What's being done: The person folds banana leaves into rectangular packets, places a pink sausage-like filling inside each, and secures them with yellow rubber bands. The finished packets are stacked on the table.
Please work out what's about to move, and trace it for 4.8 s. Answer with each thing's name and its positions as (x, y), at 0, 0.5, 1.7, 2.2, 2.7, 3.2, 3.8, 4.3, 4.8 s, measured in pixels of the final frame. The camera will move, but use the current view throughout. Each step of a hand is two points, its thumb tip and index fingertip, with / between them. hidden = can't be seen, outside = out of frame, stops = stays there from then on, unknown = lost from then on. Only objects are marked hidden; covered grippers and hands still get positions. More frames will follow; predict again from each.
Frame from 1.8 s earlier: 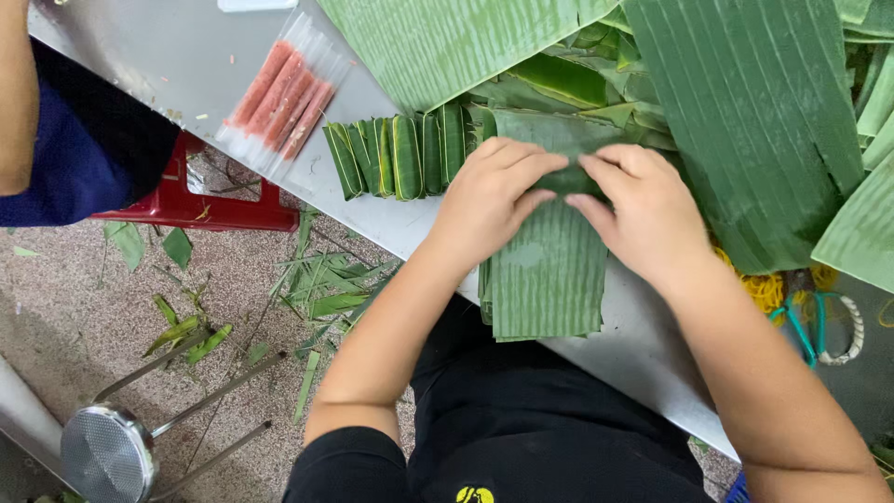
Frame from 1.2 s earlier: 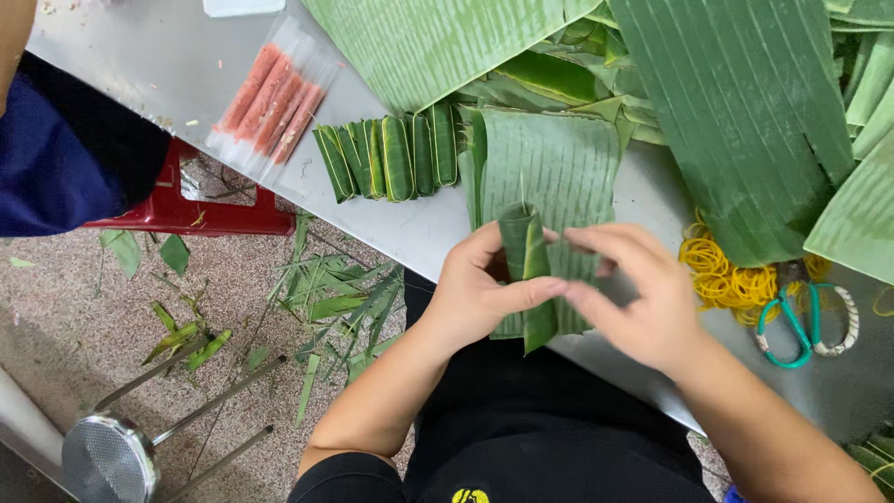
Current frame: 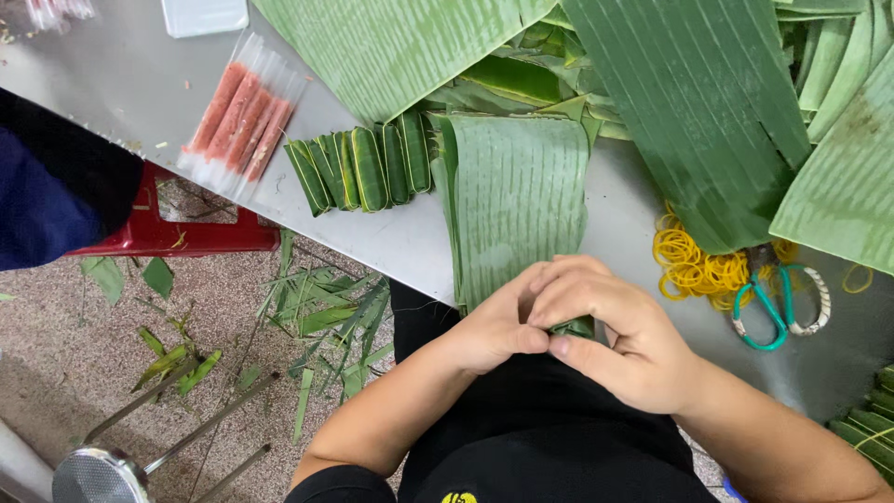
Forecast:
rolled banana leaf packet: (570, 324) (582, 342) (570, 319) (574, 348) (532, 298) (547, 334) (545, 357) (430, 179) (415, 154)
light green banana leaf piece: (845, 182) (845, 182) (845, 182) (845, 182) (845, 182) (845, 182) (845, 182) (844, 158) (811, 107)
yellow rubber band: hidden hidden hidden (596, 282) (590, 281) (583, 281) (576, 356) hidden hidden
left hand: (539, 340)/(579, 275) (561, 344)/(580, 282) (569, 373)/(553, 262) (554, 404)/(563, 284) (524, 340)/(551, 246) (578, 366)/(524, 310) (549, 429)/(557, 295) (436, 232)/(408, 148) (532, 272)/(525, 196)
right hand: (556, 346)/(548, 328) (542, 383)/(556, 325) (680, 231)/(687, 231) (589, 301)/(575, 305) (548, 373)/(555, 351) (568, 308)/(554, 236) (592, 306)/(546, 286) (739, 240)/(799, 170) (765, 260)/(754, 250)

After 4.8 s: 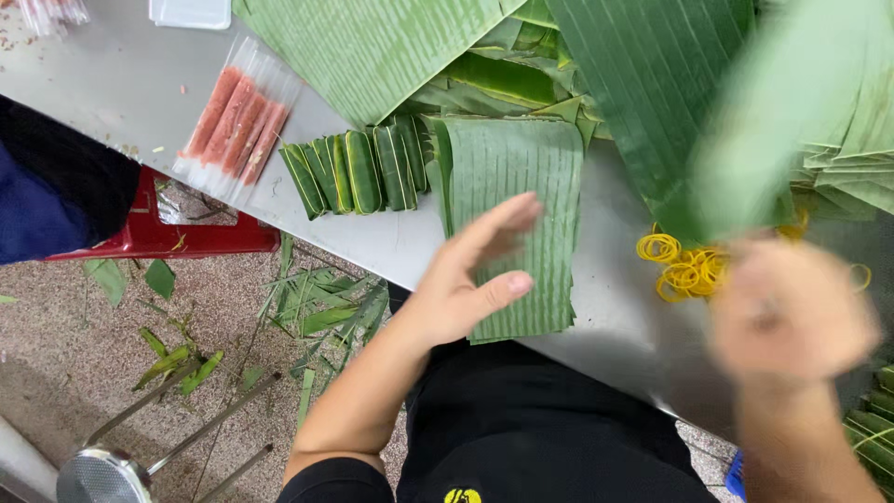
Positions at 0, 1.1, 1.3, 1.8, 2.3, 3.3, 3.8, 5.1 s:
light green banana leaf piece: (789, 112) (507, 222) (500, 200) (503, 227) (548, 208) (596, 180) (507, 322) (524, 235)
left hand: (526, 276)/(517, 199) (479, 253)/(501, 236) (470, 235)/(489, 217) (456, 229)/(471, 221) (496, 267)/(515, 260) (459, 326)/(433, 261) (466, 260)/(518, 260) (272, 172)/(258, 163)

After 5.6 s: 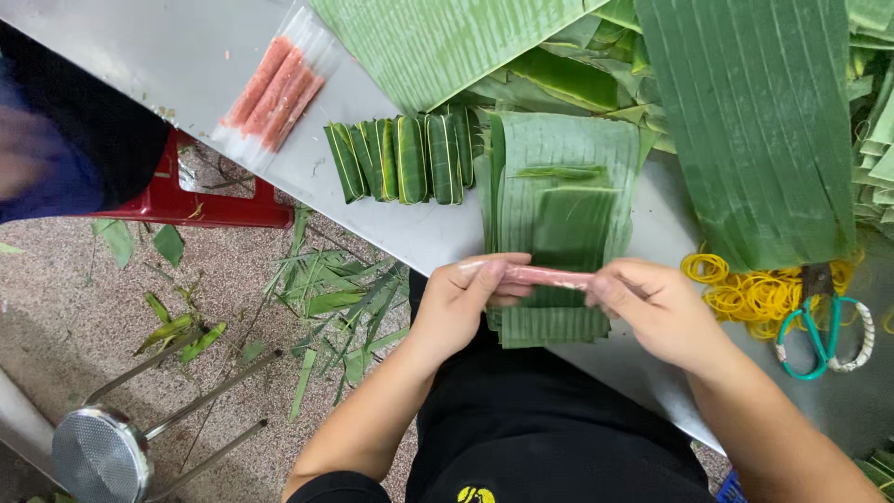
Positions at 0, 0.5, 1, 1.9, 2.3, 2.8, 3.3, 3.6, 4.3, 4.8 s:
light green banana leaf piece: (570, 238) (568, 235) (553, 208) (561, 240) (565, 235) (560, 218) hidden hidden hidden hidden
banana leaf packet wrapper: (566, 147) (566, 147) (566, 147) (566, 147) (566, 147) (580, 169) (569, 166) (575, 164) (542, 273) (570, 302)
left hand: (500, 263)/(524, 262) (548, 303)/(546, 265) (544, 270)/(548, 241) (544, 292)/(554, 272) (557, 237)/(550, 218) (555, 218)/(554, 199) (548, 197)/(551, 149) (549, 193)/(556, 150) (544, 292)/(534, 250) (545, 362)/(547, 233)
right hand: (596, 283)/(589, 299) (578, 312)/(573, 273) (574, 267)/(573, 238) (578, 294)/(574, 251) (572, 274)/(574, 239) (572, 235)/(571, 207) (576, 201)/(575, 163) (574, 192)/(578, 151) (561, 328)/(543, 276) (565, 346)/(556, 266)

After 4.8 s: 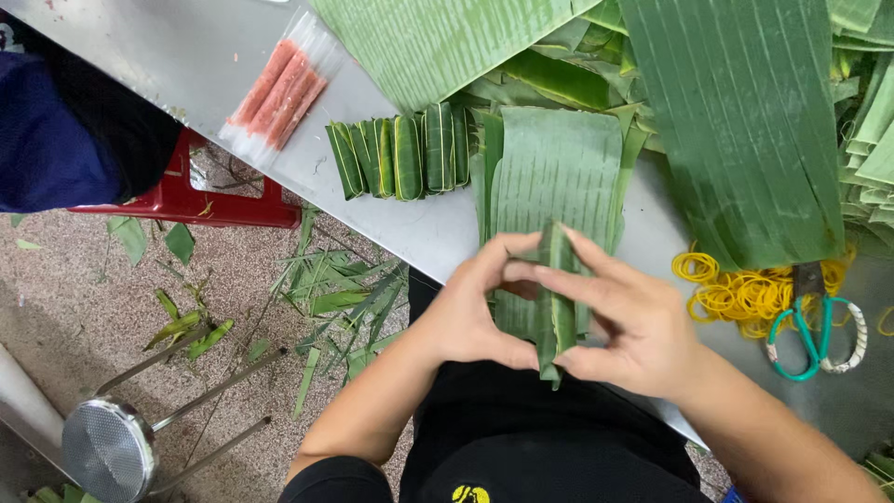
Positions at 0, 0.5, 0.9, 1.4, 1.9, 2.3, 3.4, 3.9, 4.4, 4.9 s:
banana leaf packet wrapper: (556, 305) (564, 343) (572, 348) (590, 319) (610, 338) (603, 344) (482, 266) (549, 322) (528, 338) (337, 176)
yellow rubber band: hidden hidden hidden hidden hidden hidden (527, 328) (601, 336) (559, 346) hidden
left hand: (539, 366)/(542, 240) (544, 353)/(574, 289) (544, 348)/(594, 307) (545, 343)/(586, 298) (588, 374)/(584, 289) (581, 404)/(582, 280) (514, 312)/(524, 225) (574, 377)/(532, 281) (524, 405)/(548, 279) (365, 220)/(313, 150)
right hand: (559, 350)/(551, 272) (554, 355)/(542, 329) (541, 364)/(548, 325) (596, 318)/(573, 303) (640, 303)/(619, 293) (734, 288)/(742, 288) (573, 407)/(565, 382) (583, 340)/(553, 285) (575, 297)/(549, 294) (489, 81)/(492, 102)

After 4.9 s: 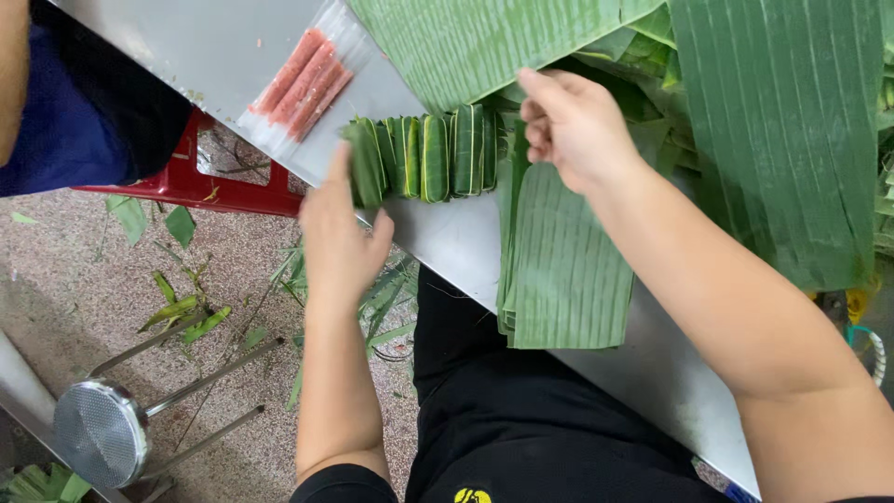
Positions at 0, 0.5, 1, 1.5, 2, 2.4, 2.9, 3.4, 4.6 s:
banana leaf packet wrapper: (365, 165) (392, 154) stops
large pale green banana leaf: (489, 39) (579, 86) (813, 104) (598, 151) (444, 139) (501, 149) (204, 208) (594, 227) (607, 183)
large dark green banana leaf: (779, 140) (779, 140) (779, 140) (779, 140) (779, 140) (779, 140) outside (813, 317) (156, 239)
left hand: (389, 211)/(342, 136) (425, 178)/(477, 135) (305, 125)/(322, 133) (495, 187)/(498, 164) (383, 162)/(394, 160) (477, 210)/(481, 182) (131, 183)/(147, 131) (516, 227)/(500, 185) (92, 241)/(112, 196)
right hand: (526, 75)/(526, 97) (700, 98)/(681, 128) (820, 187)/(778, 224) (629, 248)/(609, 243) (723, 302)/(704, 323) (638, 265)/(616, 275) (709, 326)/(647, 349) (580, 376)/(563, 365) (796, 301)/(765, 318)

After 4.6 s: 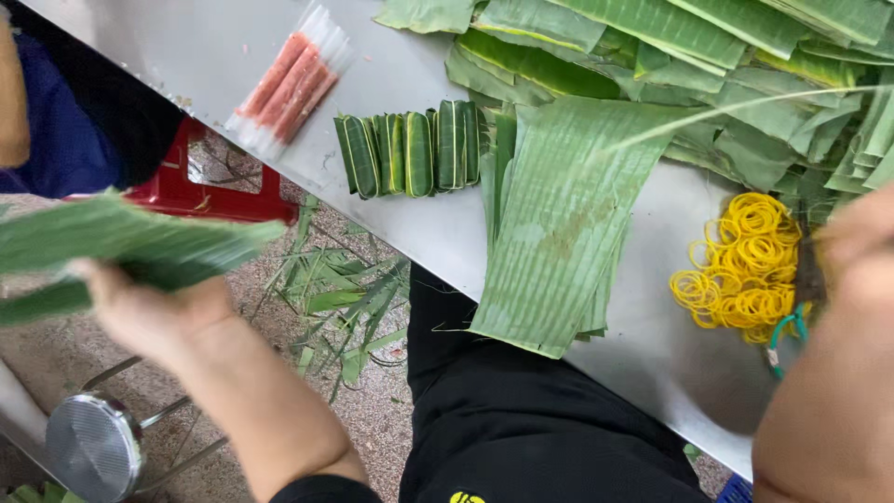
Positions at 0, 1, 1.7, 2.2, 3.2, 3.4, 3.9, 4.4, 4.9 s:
plastic-wrapped pink sausage: (310, 108) (310, 108) (310, 108) (310, 108) (310, 108) (310, 108) (310, 108) (310, 108) (300, 88)
large dark green banana leaf: (133, 249) (573, 376) (402, 371) (456, 246) (620, 207) (632, 250) (530, 305) (509, 321) (547, 241)
left hand: (67, 253)/(87, 208) (486, 381)/(491, 362) (364, 370)/(364, 334) (404, 262)/(399, 231) (569, 295)/(594, 282) (554, 276)/(584, 275) (550, 275)/(564, 260) (480, 322)/(480, 305) (281, 67)/(253, 51)
right hand: (749, 276)/(726, 295) (507, 238)/(530, 165) (503, 251)/(513, 173) (501, 303)/(488, 238) (609, 231)/(593, 198) (642, 263)/(629, 230) (559, 323)/(561, 281) (536, 298)/(515, 273) (539, 293)/(504, 268)

